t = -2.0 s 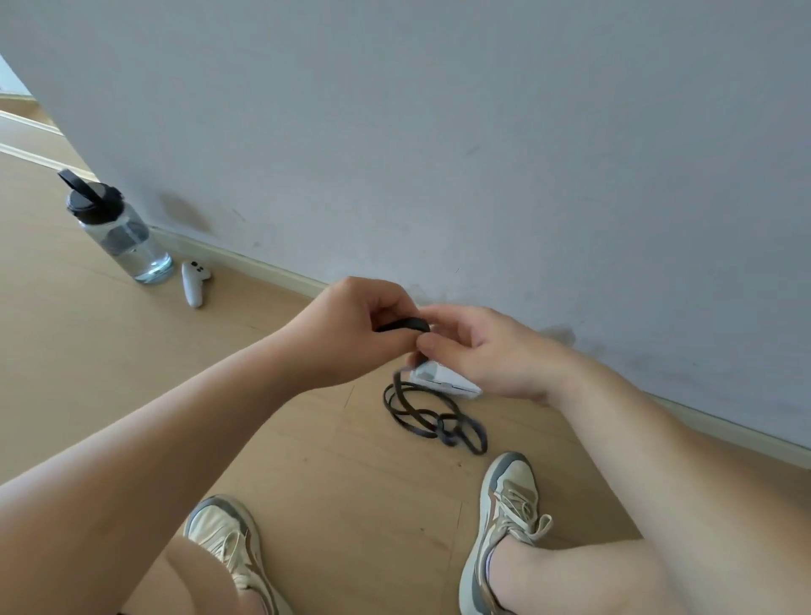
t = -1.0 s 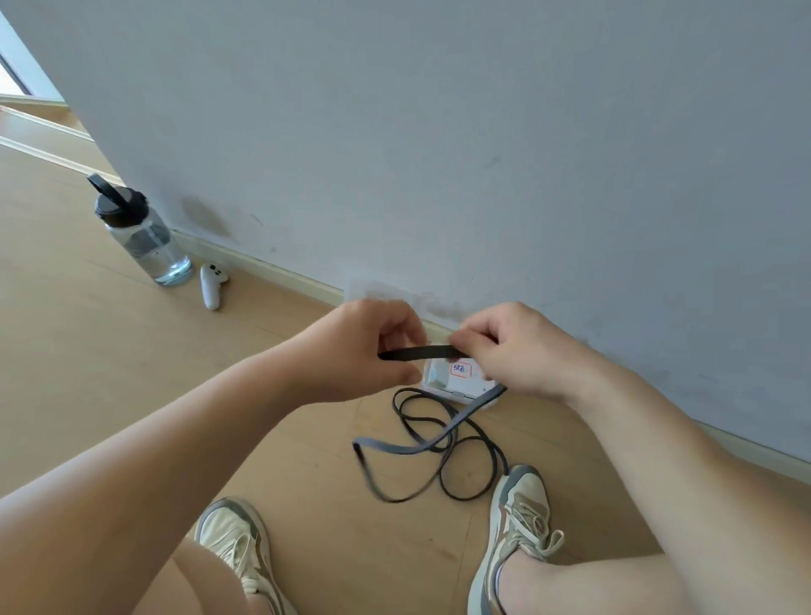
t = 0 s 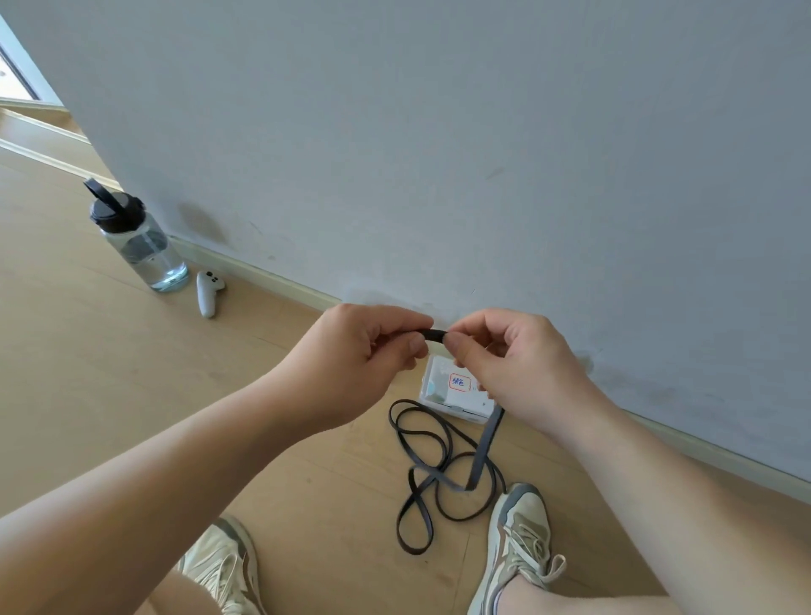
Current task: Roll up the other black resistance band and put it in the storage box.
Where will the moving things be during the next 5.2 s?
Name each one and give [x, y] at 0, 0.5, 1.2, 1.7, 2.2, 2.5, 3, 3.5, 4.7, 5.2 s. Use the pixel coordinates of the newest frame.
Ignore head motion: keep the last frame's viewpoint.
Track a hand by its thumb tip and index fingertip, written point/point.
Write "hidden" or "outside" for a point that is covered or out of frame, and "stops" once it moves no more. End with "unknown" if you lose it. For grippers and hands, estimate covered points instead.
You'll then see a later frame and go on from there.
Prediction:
black resistance band: [479, 459] [476, 446] [463, 434] [464, 430] [444, 405] [443, 402] [447, 403] [440, 398] [438, 400] [449, 409]
left hand: [411, 336]/[433, 323] [421, 351]/[434, 335] [425, 342]/[427, 331] [415, 329]/[430, 321] [415, 320]/[415, 317] [414, 321]/[417, 320] [422, 335]/[419, 330] [414, 324]/[409, 321] [407, 320]/[409, 313] [426, 335]/[432, 325]
right hand: [449, 336]/[446, 345] [446, 340]/[442, 340] [440, 343]/[439, 349] [445, 336]/[442, 345] [441, 329]/[441, 326] [443, 333]/[434, 328] [446, 334]/[441, 329] [441, 322]/[432, 317] [427, 334]/[427, 315] [451, 319]/[447, 307]

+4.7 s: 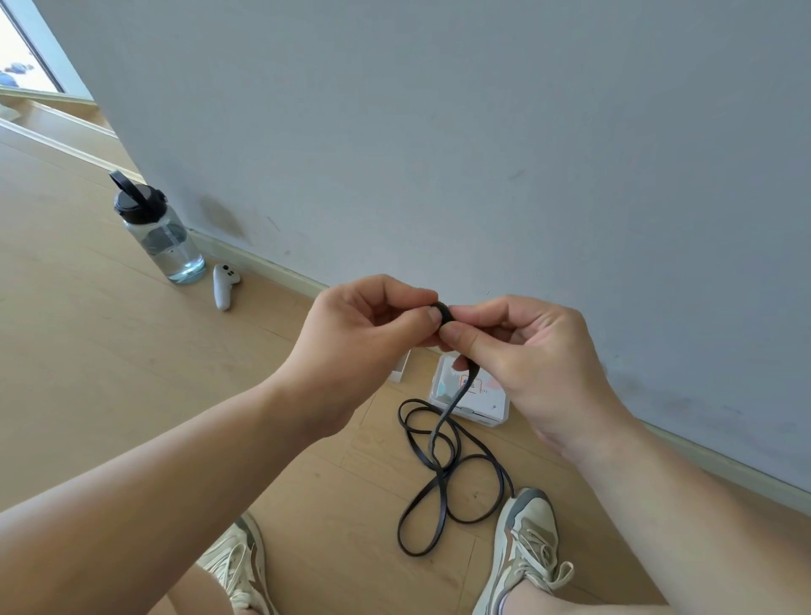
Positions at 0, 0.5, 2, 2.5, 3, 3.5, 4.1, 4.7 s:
black resistance band: [456, 399] [467, 408] [452, 389] [468, 403] [455, 391] [430, 385] [430, 390] [445, 391]
left hand: [428, 318]/[429, 311] [446, 334]/[452, 324] [445, 318]/[429, 309] [442, 334]/[458, 311] [445, 322]/[437, 322] [430, 313]/[436, 284] [434, 317]/[441, 297] [430, 337]/[449, 299]
right hand: [447, 333]/[448, 314] [471, 319]/[469, 307] [479, 307]/[453, 306] [468, 319]/[460, 318] [468, 316]/[465, 297] [463, 317]/[462, 295] [459, 315]/[446, 303] [463, 331]/[442, 334]

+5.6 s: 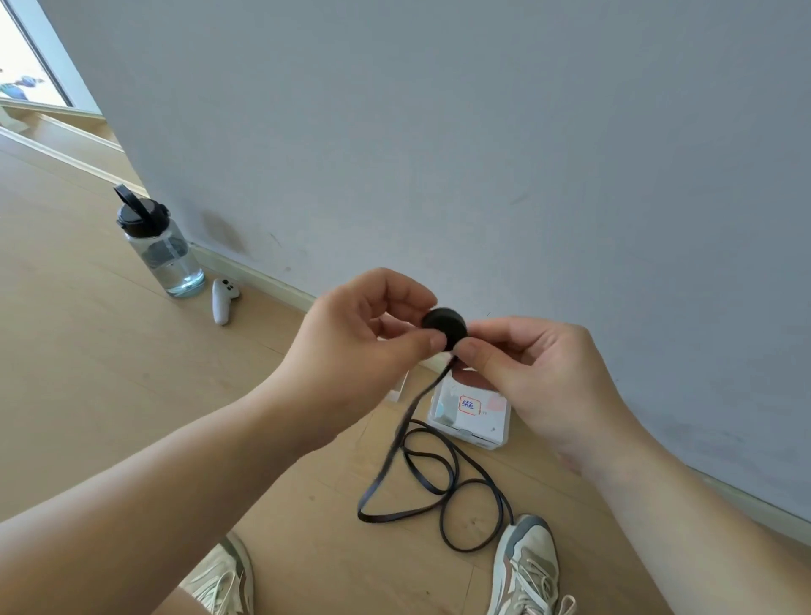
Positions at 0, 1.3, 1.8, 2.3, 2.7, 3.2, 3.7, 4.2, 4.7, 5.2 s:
black resistance band: [445, 332] [456, 346] [458, 344] [455, 324] [453, 355] [459, 355] [443, 313] [446, 320] [456, 347] [448, 320]
left hand: [438, 341]/[431, 311] [439, 350]/[444, 331] [440, 353]/[446, 327] [437, 343]/[422, 331] [439, 344]/[446, 323] [441, 358]/[446, 328] [423, 326]/[412, 321] [428, 328]/[423, 324] [445, 337]/[433, 334] [431, 329]/[421, 306]
right hand: [462, 348]/[454, 331] [470, 345]/[462, 327] [482, 338]/[466, 330] [471, 332]/[478, 321] [471, 339]/[460, 331] [472, 345]/[456, 337] [464, 335]/[476, 313] [467, 327]/[475, 319] [468, 342]/[463, 321] [465, 331]/[468, 302]

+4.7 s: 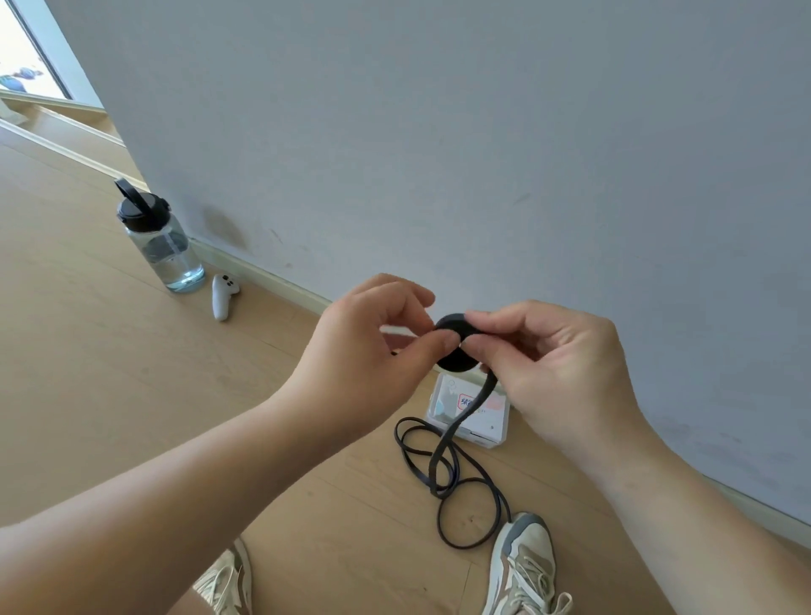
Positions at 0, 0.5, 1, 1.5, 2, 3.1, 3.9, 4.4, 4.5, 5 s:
black resistance band: [459, 345] [451, 318] [446, 327] [457, 332] [457, 347] [456, 348] [457, 349] [457, 341] stops
left hand: [448, 334]/[436, 331] [434, 327]/[425, 303] [430, 331]/[422, 307] [437, 332]/[434, 294] [438, 348]/[452, 316] [438, 345]/[447, 315] [440, 350]/[450, 314] [436, 337]/[436, 320] [437, 347]/[451, 312] [439, 336]/[440, 313]
right hand: [470, 339]/[466, 319] [468, 329]/[471, 300] [466, 333]/[473, 312] [478, 324]/[483, 310] [471, 339]/[468, 323] [472, 339]/[465, 327] [485, 336]/[462, 326] [477, 332]/[469, 321] [479, 331]/[465, 321] [473, 331]/[476, 320]

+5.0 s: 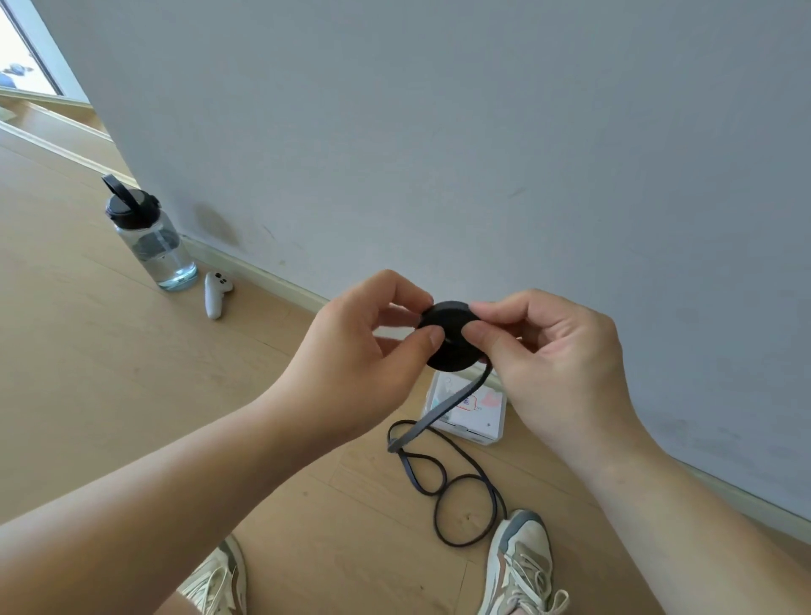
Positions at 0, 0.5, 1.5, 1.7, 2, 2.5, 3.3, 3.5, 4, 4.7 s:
black resistance band: [452, 337] [447, 351] [447, 329] [441, 343] [443, 317] [443, 312] [440, 333] [434, 323] [443, 341] [440, 325]
left hand: [431, 333]/[431, 310] [433, 347]/[449, 318] [423, 322]/[420, 308] [416, 339]/[437, 313] [418, 322]/[411, 288] [420, 322]/[409, 292] [420, 322]/[418, 306] [414, 312]/[411, 289] [421, 332]/[435, 296] [418, 321]/[430, 281]
right hand: [465, 329]/[468, 317] [462, 339]/[452, 323] [469, 331]/[450, 301] [468, 336]/[447, 314] [473, 318]/[468, 292] [473, 321]/[474, 287] [463, 324]/[453, 302] [461, 317]/[461, 290] [466, 319]/[440, 302] [471, 317]/[469, 287]

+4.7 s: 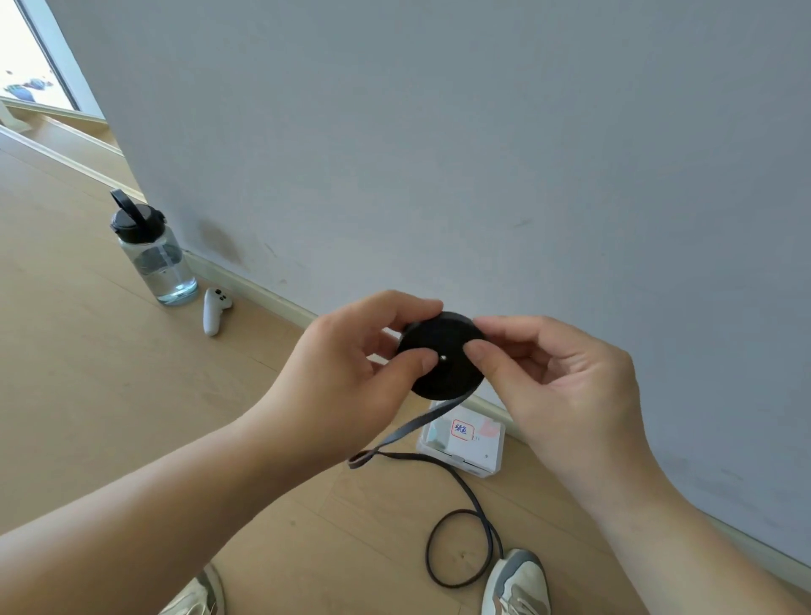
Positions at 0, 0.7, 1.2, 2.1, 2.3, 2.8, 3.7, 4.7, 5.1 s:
black resistance band: [445, 358] [446, 352] [451, 367] [449, 378] [441, 353] [447, 369] [428, 342] [445, 372] [438, 388]
left hand: [422, 352]/[436, 312] [415, 346]/[432, 302] [427, 355]/[447, 324] [431, 366]/[452, 333] [417, 338]/[430, 301] [422, 356]/[441, 334] [399, 324]/[404, 297] [406, 348]/[418, 325] [416, 360]/[438, 329]
right hand: [476, 350]/[476, 321] [474, 351]/[475, 319] [481, 356]/[462, 338] [474, 363]/[454, 344] [473, 352]/[475, 321] [476, 357]/[459, 345] [466, 334]/[465, 305] [473, 344]/[473, 338] [458, 363]/[461, 351]

